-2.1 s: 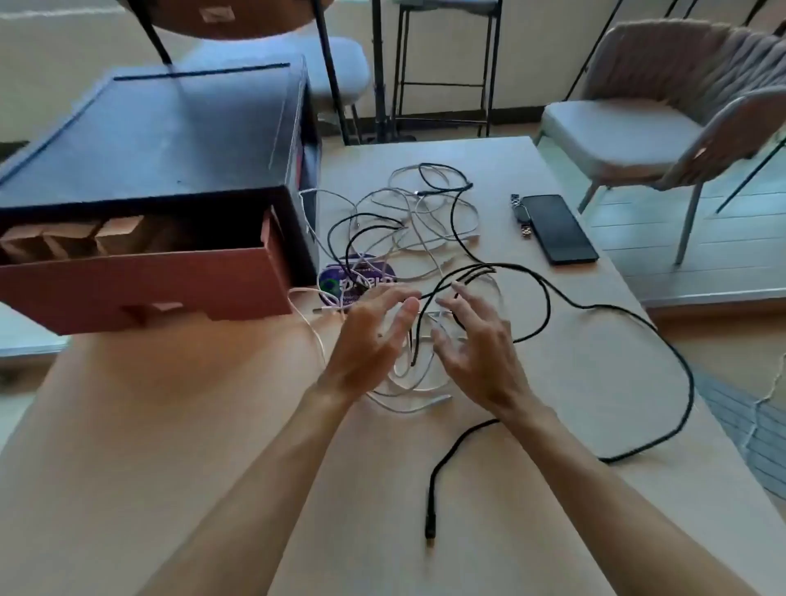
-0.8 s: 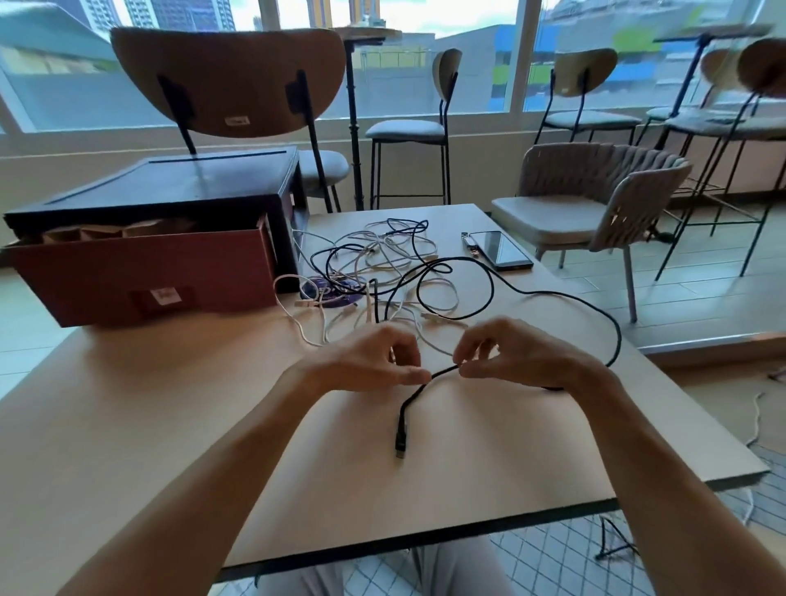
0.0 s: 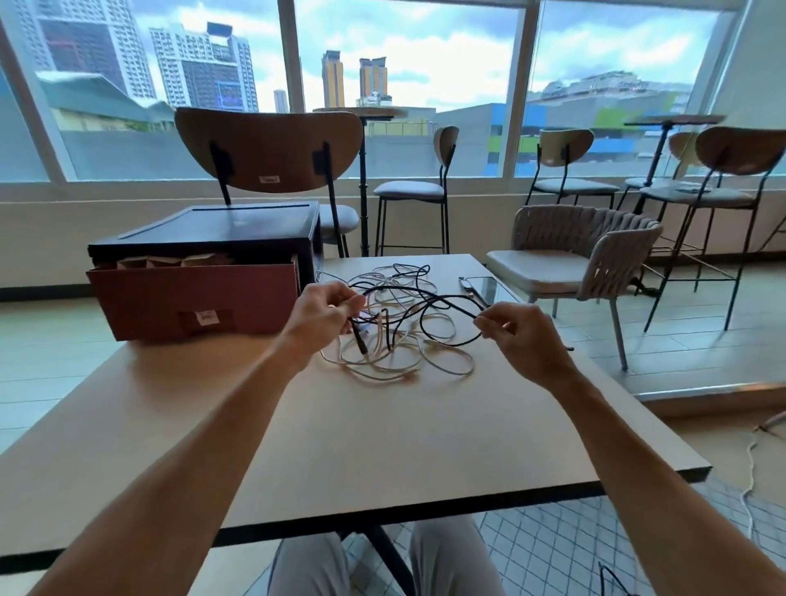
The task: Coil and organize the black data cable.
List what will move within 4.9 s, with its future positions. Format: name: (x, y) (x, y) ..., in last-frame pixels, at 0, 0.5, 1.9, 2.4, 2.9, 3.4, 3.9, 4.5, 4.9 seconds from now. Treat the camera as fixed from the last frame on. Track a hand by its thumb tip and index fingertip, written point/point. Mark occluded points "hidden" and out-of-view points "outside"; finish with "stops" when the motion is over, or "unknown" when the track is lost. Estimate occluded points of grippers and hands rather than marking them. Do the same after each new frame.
black data cable: (432, 301) (433, 298) (385, 307) (406, 277) (388, 299) (396, 305) (405, 301) (392, 283) (392, 283)
left hand: (363, 299)/(363, 305) (374, 275)/(371, 283) (373, 240)/(367, 244) (362, 230)/(375, 232) (335, 210)/(342, 214) (370, 240)/(384, 238) (387, 235)/(399, 239) (346, 180)/(357, 191) (346, 225)/(358, 232)
right hand: (477, 320)/(475, 323) (476, 286)/(474, 286) (370, 272)/(366, 273) (404, 223)/(392, 222) (397, 227)/(377, 222) (430, 198)/(426, 189) (429, 219)/(422, 213) (403, 206)/(382, 220) (419, 197)/(405, 197)

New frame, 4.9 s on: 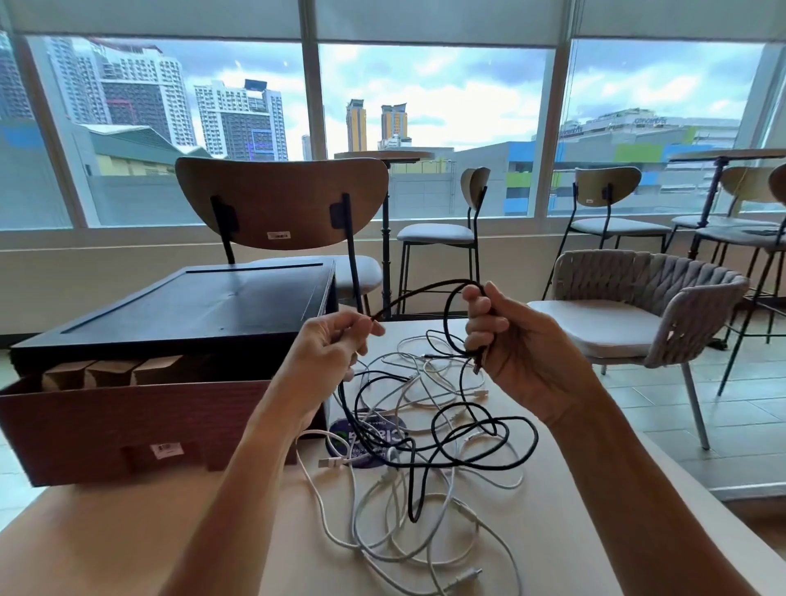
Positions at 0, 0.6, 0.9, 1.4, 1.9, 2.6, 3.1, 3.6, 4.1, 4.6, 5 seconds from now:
black data cable: (440, 418) (442, 413) (449, 440) (448, 449) (426, 422) (426, 399) (415, 398) (431, 377) (435, 406) (420, 396) (429, 417)
left hand: (368, 321)/(386, 333) (363, 300)/(374, 305) (399, 339)/(404, 329) (429, 394)/(445, 394) (378, 294)/(389, 296) (371, 317)/(369, 277) (351, 303)/(352, 297) (358, 309)/(357, 284) (393, 291)/(390, 278) (387, 306)/(389, 299) (344, 311)/(352, 299)
right hand: (483, 287)/(464, 292) (478, 287)/(470, 307) (502, 284)/(475, 265) (485, 300)/(472, 275) (453, 330)/(421, 346) (471, 312)/(460, 333) (459, 410)/(444, 408) (472, 332)/(446, 335) (440, 341)/(439, 351) (481, 319)/(456, 341) (489, 304)/(474, 320)

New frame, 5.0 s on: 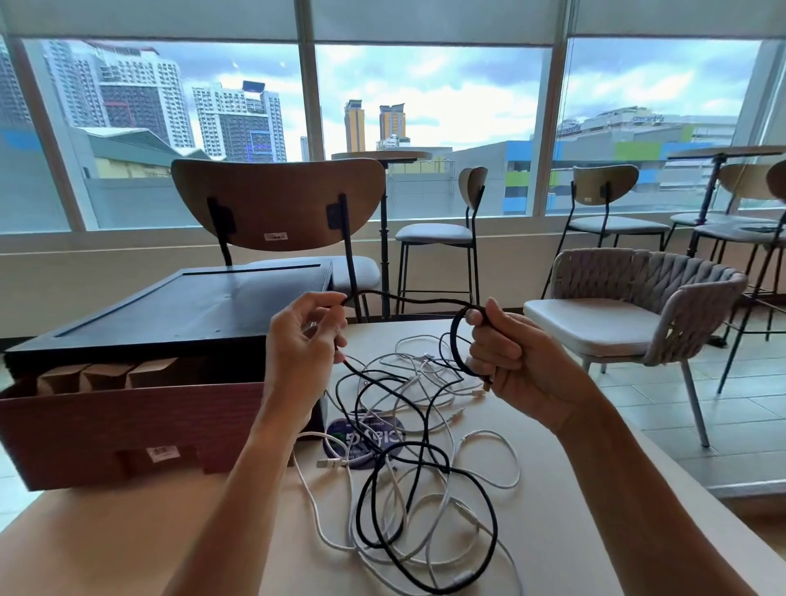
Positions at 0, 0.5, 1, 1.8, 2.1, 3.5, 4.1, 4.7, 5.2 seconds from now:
black data cable: (425, 418) (427, 416) (433, 360) (452, 362) (446, 332) (432, 285) (432, 273) (463, 372) (454, 358)
left hand: (339, 312)/(347, 300) (369, 350)/(375, 329) (399, 386)/(399, 379) (398, 390)/(419, 392) (387, 383)/(403, 392) (382, 352)/(394, 357) (368, 345)/(372, 340) (411, 376)/(424, 393) (420, 332)/(418, 345)
right hand: (484, 304)/(469, 319) (497, 285)/(458, 268) (520, 286)/(495, 266) (510, 283)/(491, 271) (534, 282)/(507, 266) (519, 284)/(486, 267) (512, 288)/(501, 275) (498, 306)/(481, 301) (442, 348)/(430, 357)

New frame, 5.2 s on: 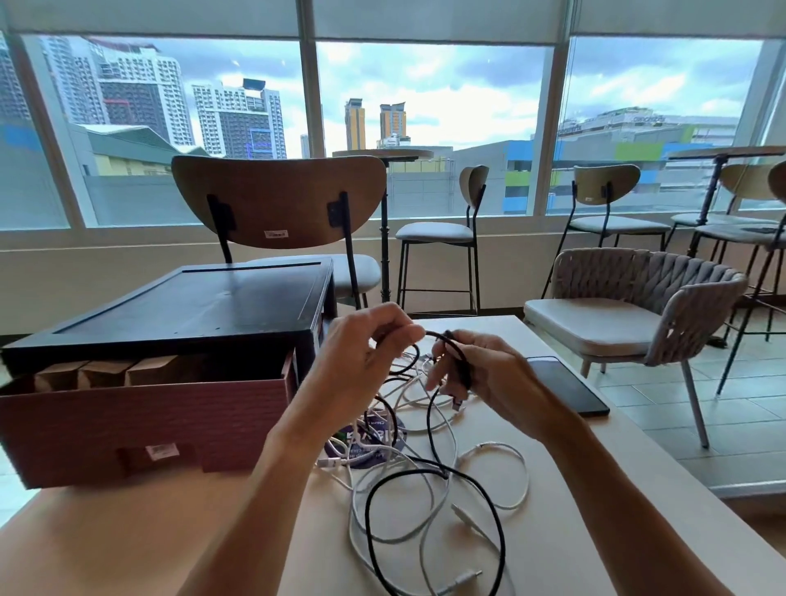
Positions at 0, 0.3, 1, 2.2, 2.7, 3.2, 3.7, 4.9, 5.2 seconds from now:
black data cable: (457, 356) (443, 354) (468, 340) (478, 310) (462, 326) (488, 318) (496, 346) (466, 351) (445, 361)
left hand: (423, 330)/(421, 343) (387, 339)/(384, 340) (336, 311)/(341, 302) (362, 354)/(367, 345) (342, 375)/(360, 365) (406, 392)/(404, 398) (429, 392)/(448, 384) (440, 426)/(454, 427) (419, 337)/(425, 339)
right hand: (445, 347)/(432, 356) (463, 336)/(443, 353) (493, 309)/(487, 317) (515, 296)/(484, 275) (486, 300)/(471, 286) (524, 287)/(508, 272) (521, 306)/(507, 295) (473, 322)/(452, 312) (444, 340)/(414, 356)

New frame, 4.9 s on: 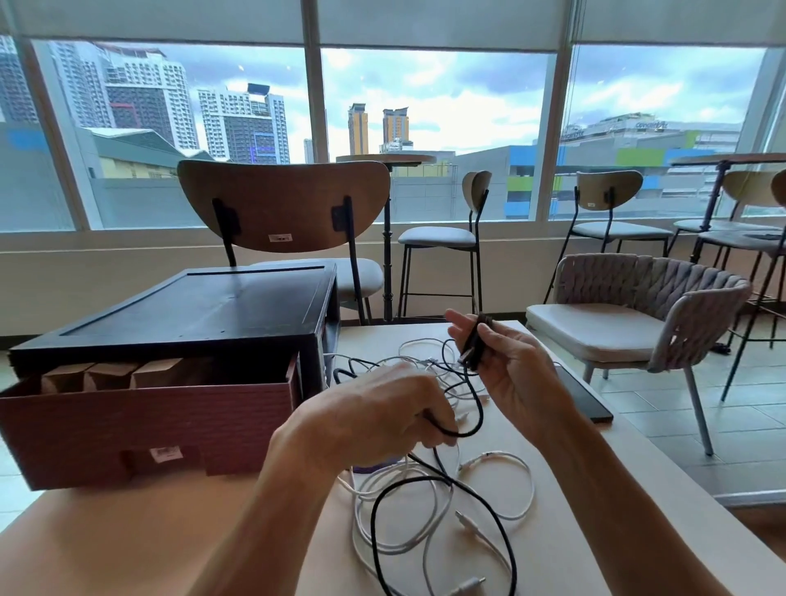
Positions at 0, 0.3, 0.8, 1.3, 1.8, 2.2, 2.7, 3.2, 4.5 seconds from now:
black data cable: (470, 356) (449, 366) (431, 370) (460, 349) (477, 335) (476, 345) (463, 351) (478, 343) (461, 374)
left hand: (444, 432)/(458, 432) (424, 342)/(430, 344) (395, 320)/(383, 332) (367, 328)/(363, 332) (362, 320)/(359, 312) (358, 300)/(368, 291) (340, 334)/(357, 320) (366, 367)/(382, 353) (420, 386)/(422, 382)
right hand: (477, 327)/(456, 318) (448, 345)/(418, 361) (454, 344)/(423, 365) (495, 317)/(478, 332) (515, 305)/(506, 313) (509, 309)/(501, 315) (491, 315)/(474, 319) (504, 318)/(499, 312) (453, 360)/(440, 347)

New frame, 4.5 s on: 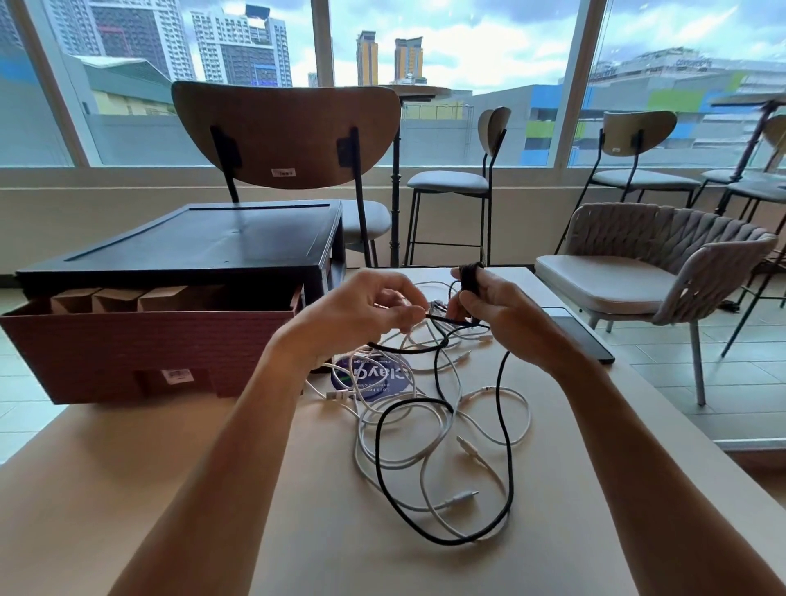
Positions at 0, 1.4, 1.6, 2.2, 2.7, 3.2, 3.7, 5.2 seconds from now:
black data cable: (467, 307) (461, 302) (453, 301) (466, 281) (479, 264) (486, 259) (489, 256) (475, 291)
left hand: (425, 316)/(427, 313) (348, 267)/(356, 252) (364, 275)/(364, 252) (394, 292)/(402, 291) (379, 268)/(384, 277) (388, 296)/(394, 297) (393, 316)/(409, 313) (397, 284)/(403, 278)
right hand: (459, 294)/(447, 282) (485, 263)/(470, 286) (481, 255)/(468, 277) (500, 248)/(497, 248) (518, 235)/(480, 228) (519, 234)/(481, 219) (505, 245)/(478, 225) (446, 309)/(460, 305)

